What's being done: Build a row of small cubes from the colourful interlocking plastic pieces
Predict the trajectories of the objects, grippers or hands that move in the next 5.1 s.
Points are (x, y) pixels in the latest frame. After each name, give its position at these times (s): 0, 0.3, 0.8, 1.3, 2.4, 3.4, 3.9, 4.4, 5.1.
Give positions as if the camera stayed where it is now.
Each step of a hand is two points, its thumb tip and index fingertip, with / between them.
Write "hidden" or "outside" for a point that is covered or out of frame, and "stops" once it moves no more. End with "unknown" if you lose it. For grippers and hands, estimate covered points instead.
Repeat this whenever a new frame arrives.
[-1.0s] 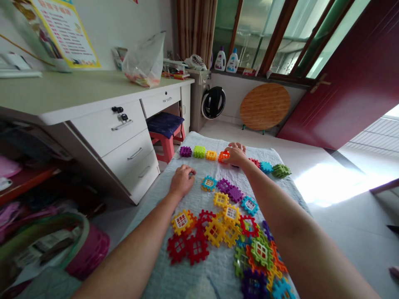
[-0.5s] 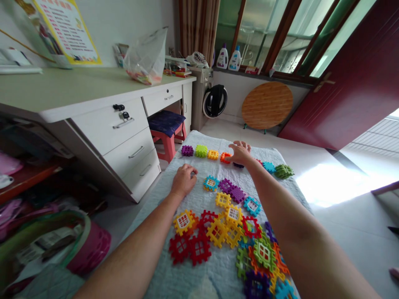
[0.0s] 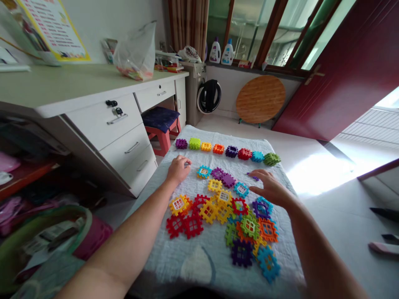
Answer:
solid purple tile: (228, 180) (228, 180) (228, 181) (231, 175) (236, 187) (247, 185) (250, 184) (252, 182) (252, 181)
purple window tile: hidden hidden hidden hidden hidden (240, 192) (238, 185) stops
right hand: (249, 186)/(247, 176) (239, 187)/(236, 178) (229, 188)/(230, 182) (238, 181)/(234, 176) (238, 191)/(233, 186) (255, 183)/(249, 178) (255, 190)/(248, 175) (255, 188)/(249, 178) (254, 179)/(253, 184)

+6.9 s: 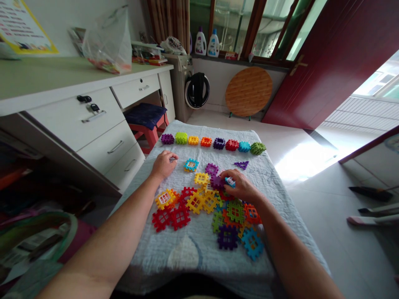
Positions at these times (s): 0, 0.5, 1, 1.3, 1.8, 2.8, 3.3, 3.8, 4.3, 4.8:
solid purple tile: (218, 182) (218, 183) (219, 177) (220, 177) (216, 174) (168, 136) stops
left hand: (175, 161)/(177, 159) (175, 160)/(178, 159) (210, 179)/(212, 164) (220, 189)/(219, 176) (214, 183)/(215, 170) (165, 143)/(168, 133) (165, 143)/(170, 135) (164, 144)/(172, 133) (167, 141)/(170, 127) (196, 179)/(203, 172)
right hand: (227, 186)/(221, 181) (223, 190)/(217, 178) (222, 186)/(219, 168) (223, 186)/(221, 166) (224, 184)/(225, 163) (230, 176)/(230, 163) (230, 176)/(229, 163) (231, 176)/(230, 164) (233, 176)/(232, 164) (241, 177)/(234, 172)

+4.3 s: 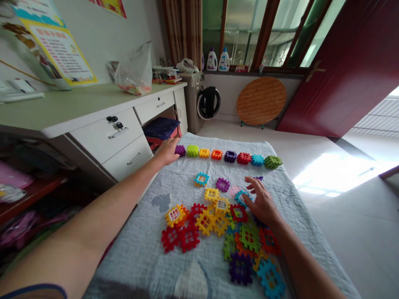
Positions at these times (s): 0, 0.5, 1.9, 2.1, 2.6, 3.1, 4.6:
light blue tile with white window: (201, 179) (201, 179) (203, 178) (207, 179) (218, 199) (216, 198) (259, 158)
light blue tile with white window: (243, 198) (243, 198) (247, 199) (247, 197) (234, 196) (223, 196) (261, 157)
left hand: (179, 155)/(182, 141) (206, 196)/(213, 188) (199, 181)/(201, 179) (201, 178)/(203, 178) (208, 185)/(212, 186) (198, 182)/(201, 182) (200, 185)/(202, 183)
right hand: (245, 194)/(244, 180) (255, 195)/(247, 189) (248, 206)/(243, 194) (247, 203)/(243, 191) (234, 204)/(231, 189) (221, 205)/(217, 190) (259, 163)/(258, 153)

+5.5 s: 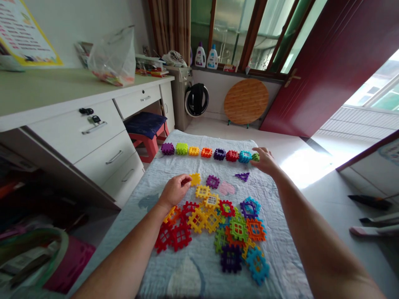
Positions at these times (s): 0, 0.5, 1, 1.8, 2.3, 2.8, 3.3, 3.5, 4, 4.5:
light blue square tile: (257, 265) (257, 265) (257, 265) (261, 268) (240, 236) (223, 199) (216, 187) stops
light blue square tile: (251, 205) (251, 205) (251, 198) (246, 190) (247, 189) (248, 189) (251, 187) (246, 190) (248, 188) (252, 189)
dark purple window tile: (232, 258) (232, 258) (232, 258) hidden hidden hidden (199, 210) (199, 206) (198, 202) (191, 203)
dark purple frame tile: (249, 210) (249, 210) (249, 210) (245, 195) stops
red frame tile: (227, 208) (227, 208) (227, 208) (227, 208) (225, 195) (227, 186) stops
left hand: (191, 183)/(192, 181) (186, 183)/(185, 179) (186, 183)/(186, 180) (262, 298)/(270, 285) (238, 244)/(243, 238) (218, 202)/(221, 198) (201, 188)/(205, 182) (193, 181)/(195, 176) (203, 210)/(207, 195) (182, 185)/(186, 181)
right hand: (251, 161)/(251, 150) (250, 195)/(250, 193) (249, 199)/(248, 191) (246, 188)/(246, 181) (246, 188)/(245, 182) (246, 189)/(245, 183) (253, 189)/(248, 181) (255, 189)/(249, 182) (244, 191)/(244, 180) (247, 189)/(246, 183)

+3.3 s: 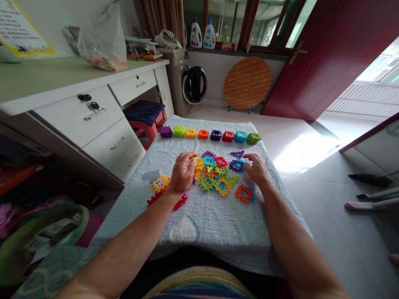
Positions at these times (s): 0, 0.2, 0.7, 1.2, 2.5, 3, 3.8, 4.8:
light blue square tile: (209, 160) (209, 160) (209, 160) (209, 160) (209, 160) (208, 160) (234, 162) (240, 164)
left hand: (195, 160)/(199, 156) (187, 155)/(190, 151) (197, 180)/(201, 168) (178, 160)/(182, 157) (181, 156)/(181, 153) (182, 159)/(183, 156) stops
right hand: (246, 164)/(242, 158) (248, 164)/(243, 158) (237, 166)/(238, 156) (239, 163)/(239, 158) (241, 164)/(243, 159) (211, 165)/(207, 157) (233, 165)/(233, 156) (238, 169)/(238, 157)

